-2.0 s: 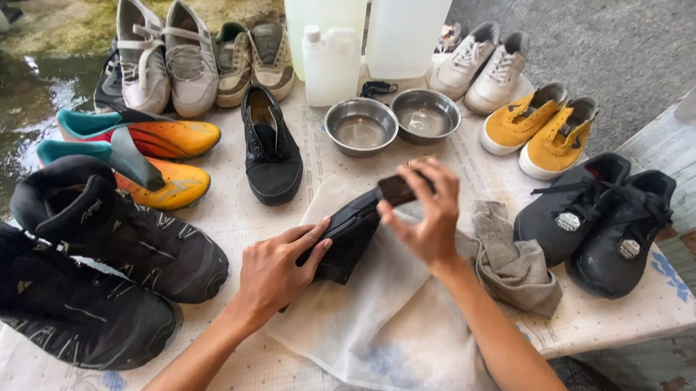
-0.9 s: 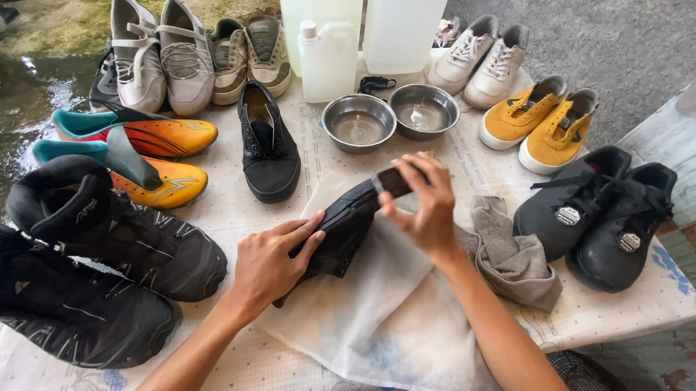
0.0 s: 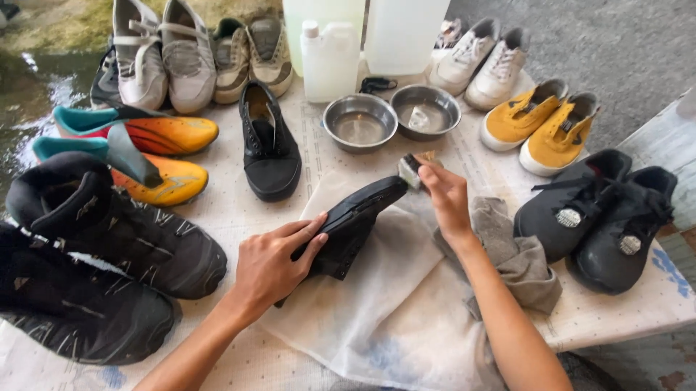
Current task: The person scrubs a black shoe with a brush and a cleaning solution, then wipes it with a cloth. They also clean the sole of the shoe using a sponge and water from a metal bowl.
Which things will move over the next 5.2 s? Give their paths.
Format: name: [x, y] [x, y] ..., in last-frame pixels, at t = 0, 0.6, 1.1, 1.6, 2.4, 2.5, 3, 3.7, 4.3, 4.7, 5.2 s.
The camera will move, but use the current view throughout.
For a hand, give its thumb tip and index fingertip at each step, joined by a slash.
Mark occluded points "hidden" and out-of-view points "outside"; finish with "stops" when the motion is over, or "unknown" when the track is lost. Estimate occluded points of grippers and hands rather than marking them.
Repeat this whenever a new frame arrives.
dark-backed scrubbing brush: [418, 173] [417, 174] [418, 174] [417, 172] [417, 170] [419, 169] [419, 168] [404, 172] [379, 188] [375, 191] [398, 172]
right hand: [417, 167]/[410, 160] [414, 168]/[407, 158] [418, 161]/[405, 159] [408, 174]/[409, 160] [395, 180]/[417, 160] [396, 178]/[416, 159] [393, 180]/[413, 152] [374, 189]/[394, 158] [360, 203]/[374, 167] [356, 208]/[367, 172] [380, 190]/[394, 158]

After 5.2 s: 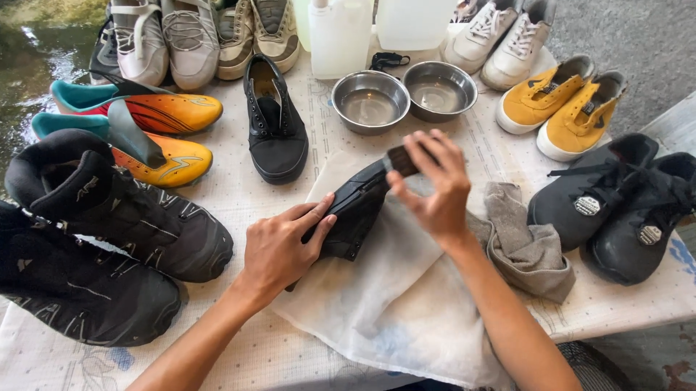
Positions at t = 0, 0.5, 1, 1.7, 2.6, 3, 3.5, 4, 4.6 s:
dark-backed scrubbing brush: [411, 159] [412, 161] [433, 153] [411, 164] [416, 161] [408, 167] [411, 165] [412, 165] [370, 195]
left hand: [330, 220]/[333, 201] [329, 220]/[332, 201] [327, 215]/[330, 196] [331, 220]/[333, 199] [334, 224]/[338, 203] [338, 227]/[341, 205] stops
right hand: [391, 176]/[407, 143] [389, 179]/[406, 145] [414, 158]/[427, 138] [393, 177]/[408, 148] [389, 178]/[400, 150] [380, 184]/[391, 156] [388, 181]/[397, 151] [389, 178]/[400, 152] [357, 217]/[363, 175]

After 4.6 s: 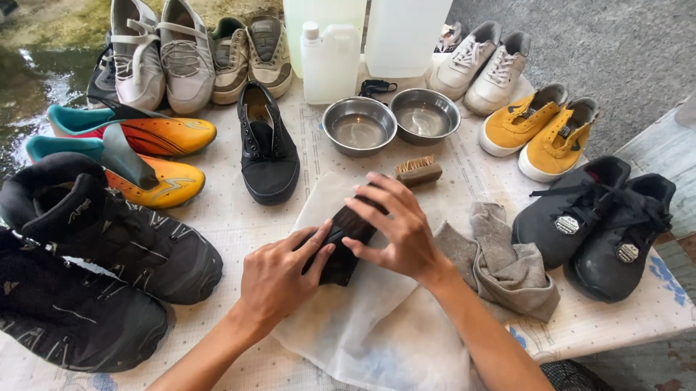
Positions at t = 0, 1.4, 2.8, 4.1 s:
dark-backed scrubbing brush: [359, 217] [409, 180] [371, 198] [397, 194]
right hand: [346, 239]/[352, 198] [383, 193]/[404, 164] [347, 215]/[370, 177] [372, 212]/[396, 178]

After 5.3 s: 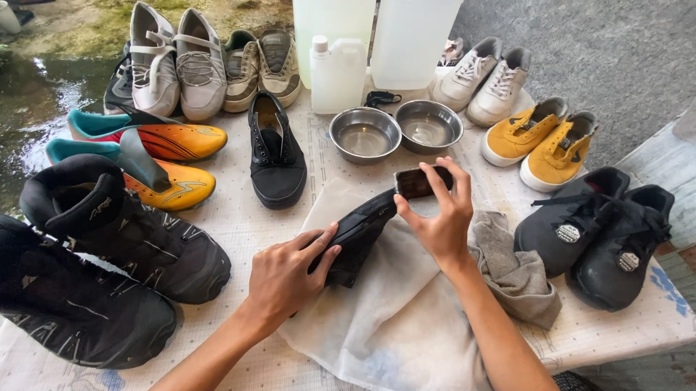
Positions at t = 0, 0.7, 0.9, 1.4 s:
right hand: [394, 196]/[419, 167] [410, 188]/[431, 165] [409, 189]/[427, 166] [424, 181]/[418, 166]

